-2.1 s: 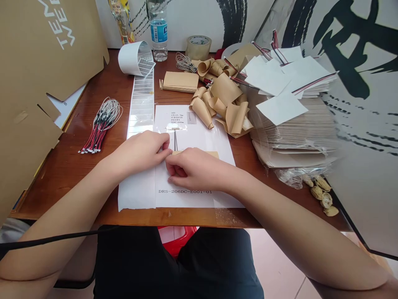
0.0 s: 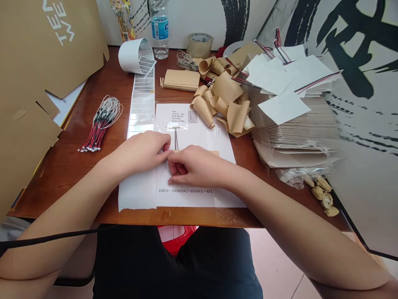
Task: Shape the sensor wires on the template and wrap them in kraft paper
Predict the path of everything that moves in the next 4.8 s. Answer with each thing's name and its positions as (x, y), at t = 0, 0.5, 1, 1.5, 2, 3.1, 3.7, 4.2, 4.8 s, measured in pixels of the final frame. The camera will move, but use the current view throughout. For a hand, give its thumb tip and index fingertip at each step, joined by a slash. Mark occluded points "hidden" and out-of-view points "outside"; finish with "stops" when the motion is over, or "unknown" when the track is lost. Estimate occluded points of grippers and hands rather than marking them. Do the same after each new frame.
right hand: (173, 180)/(179, 177) (171, 164)/(180, 159) (179, 159)/(176, 161) (181, 177)/(181, 178) (181, 179)/(180, 179) (180, 178)/(181, 179) (181, 179)/(181, 180) (178, 178)/(183, 178) (181, 178)/(183, 181)

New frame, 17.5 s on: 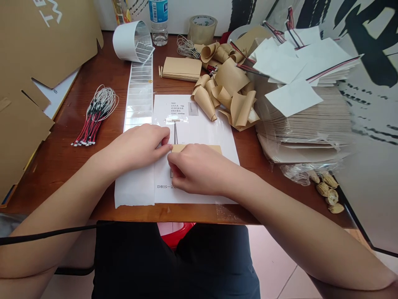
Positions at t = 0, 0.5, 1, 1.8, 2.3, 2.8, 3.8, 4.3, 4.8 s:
left hand: (169, 147)/(159, 149) (170, 148)/(160, 150) (169, 148)/(160, 149) (169, 148)/(160, 150) (167, 151)/(161, 152) (166, 150)/(160, 153) (172, 156)/(162, 152) (167, 156)/(161, 152) (167, 155)/(161, 152)
right hand: (180, 172)/(181, 176) (179, 173)/(180, 176) (175, 171)/(181, 174) (173, 171)/(181, 174) (175, 171)/(180, 175) (176, 170)/(179, 174) (183, 165)/(191, 168) (183, 169)/(187, 172) (182, 171)/(186, 173)

